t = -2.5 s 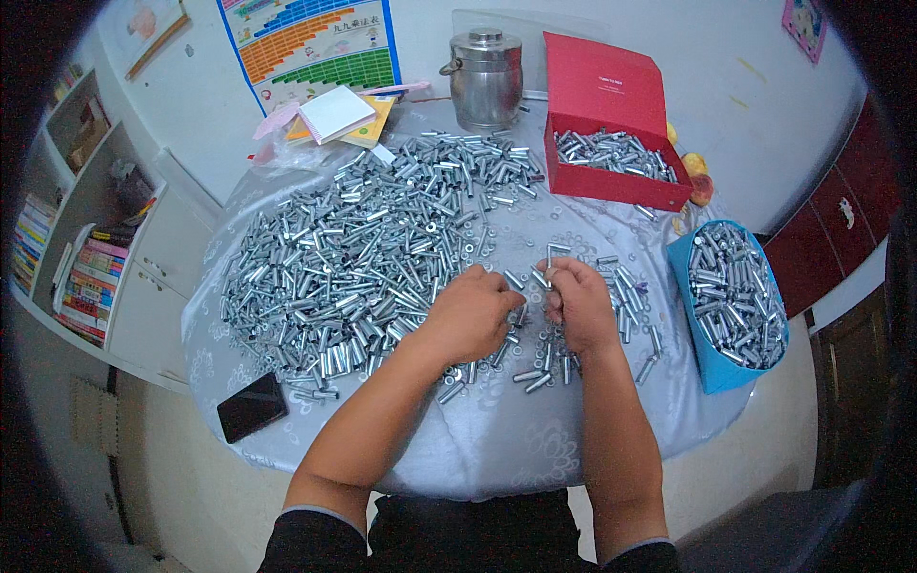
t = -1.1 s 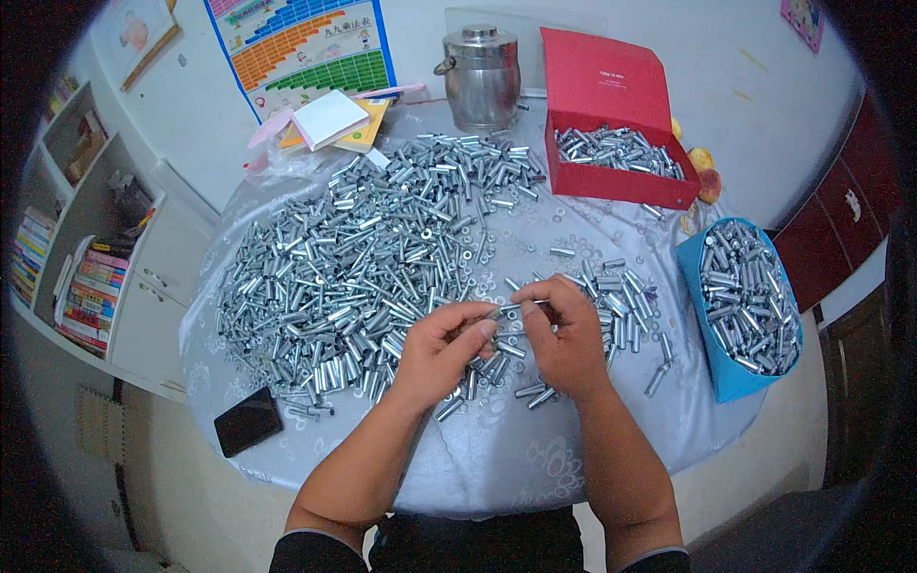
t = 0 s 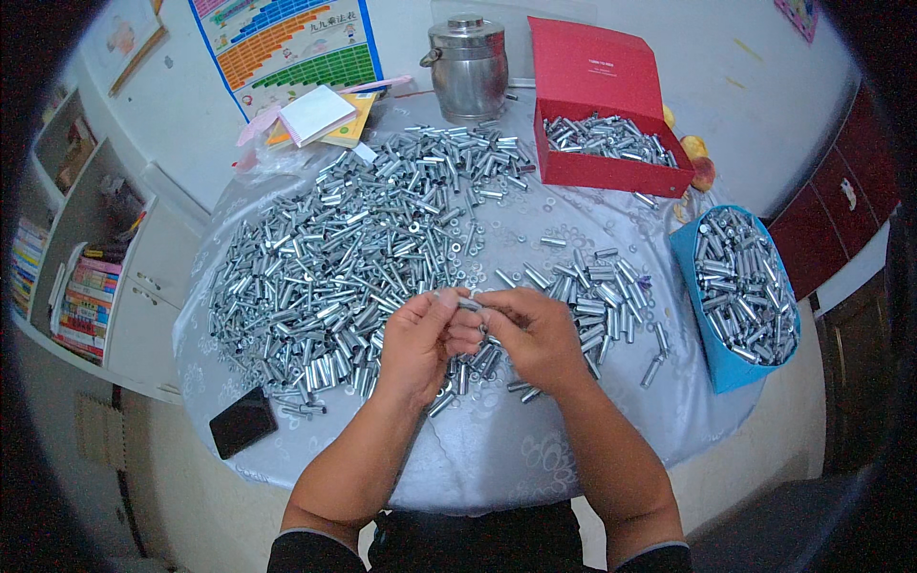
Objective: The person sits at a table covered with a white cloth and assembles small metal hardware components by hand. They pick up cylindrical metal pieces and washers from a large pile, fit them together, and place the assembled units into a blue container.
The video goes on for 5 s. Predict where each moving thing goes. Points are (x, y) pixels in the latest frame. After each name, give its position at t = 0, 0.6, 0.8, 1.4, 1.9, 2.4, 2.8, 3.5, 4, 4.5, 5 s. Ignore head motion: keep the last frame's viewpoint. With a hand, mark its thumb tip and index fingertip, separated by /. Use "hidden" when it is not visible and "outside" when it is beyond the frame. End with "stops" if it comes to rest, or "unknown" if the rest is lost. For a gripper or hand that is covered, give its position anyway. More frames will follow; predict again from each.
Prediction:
silver metal sleeve: (468, 304) (465, 304) (459, 301) (478, 306) (491, 319) (488, 315) (473, 303) (484, 305) (468, 297) (466, 298) (489, 308)
silver threaded bolt: (464, 302) (459, 299) (458, 298) (480, 303) (494, 315) (489, 313) (476, 299) (487, 301) (472, 292) (469, 294) (494, 304)
small flat metal washer: hidden hidden hidden hidden (509, 294) (496, 303) (478, 295) (490, 298) (473, 290) (471, 291) (495, 301)
left hand: (446, 293)/(464, 294) (442, 289)/(461, 287) (445, 292)/(458, 288) (474, 319)/(476, 300) (484, 331)/(490, 315) (485, 330)/(491, 313) (471, 318)/(473, 299) (477, 323)/(481, 304) (464, 312)/(464, 293) (463, 312)/(464, 293) (477, 324)/(481, 307)
right hand: (490, 317)/(484, 303) (546, 278)/(545, 271) (544, 293)/(545, 282) (530, 314)/(535, 304) (515, 300)/(511, 300) (507, 309)/(501, 303) (558, 287)/(560, 281) (547, 298)/(553, 285) (525, 307)/(523, 301) (496, 319)/(499, 314) (516, 291)/(516, 296)

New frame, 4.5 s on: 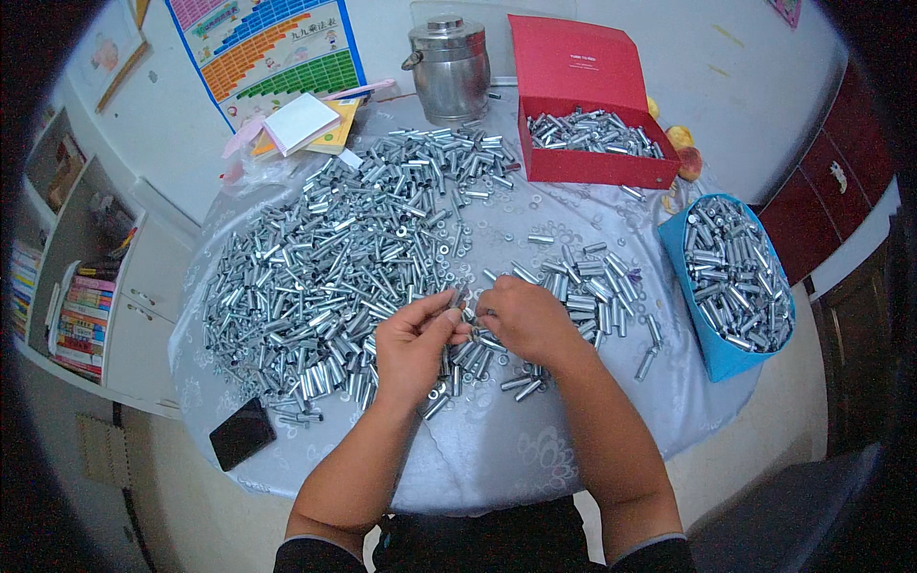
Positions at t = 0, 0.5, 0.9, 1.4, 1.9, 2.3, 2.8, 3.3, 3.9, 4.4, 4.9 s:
silver metal sleeve: (456, 299) (479, 308) (484, 314) (484, 311) (483, 315) (486, 315) (483, 315) (484, 316) (484, 317) (484, 318) (483, 310)
silver threaded bolt: (458, 295) (484, 304) (487, 311) (487, 308) (486, 312) (489, 312) (486, 313) (487, 315) (485, 315) (486, 317) (482, 310)
small flat metal washer: (460, 292) (485, 301) (491, 308) (491, 303) (491, 308) (493, 309) (492, 309) (492, 310) hidden hidden hidden
small metal hex nut: hidden (504, 288) (498, 293) (498, 293) (498, 299) (500, 303) (496, 306) (500, 305) (495, 309) (495, 311) (498, 303)
left hand: (454, 314)/(453, 295) (468, 326)/(471, 308) (474, 329)/(479, 311) (473, 327)/(478, 309) (475, 328)/(480, 310) (477, 331)/(482, 313) (473, 332)/(480, 314) (471, 335)/(478, 315) (473, 331)/(479, 312) (472, 334)/(476, 314) (468, 323)/(470, 310)
right hand: (487, 319)/(490, 314) (505, 290)/(506, 296) (500, 296)/(501, 306) (509, 299)/(504, 292) (501, 308)/(500, 292) (507, 312)/(508, 298) (505, 315)/(504, 297) (503, 297)/(514, 306) (498, 309)/(514, 307) (497, 315)/(510, 310) (501, 306)/(508, 303)

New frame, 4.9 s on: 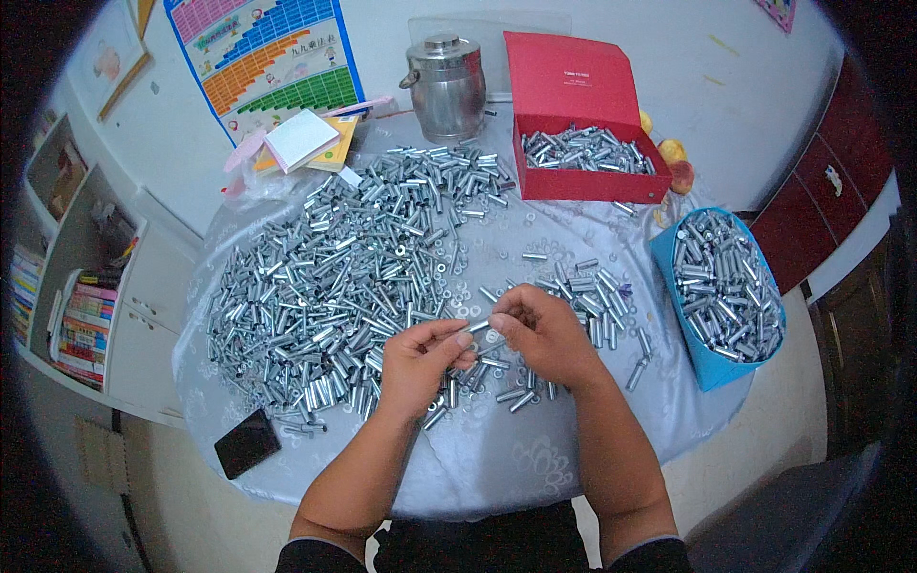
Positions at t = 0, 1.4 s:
silver metal sleeve: (479, 327) (526, 340)
silver threaded bolt: (477, 327) (522, 341)
small metal hex nut: (493, 319) (547, 339)
left hand: (464, 338)/(466, 326) (509, 351)/(510, 332)
right hand: (495, 323)/(502, 320) (546, 350)/(546, 333)

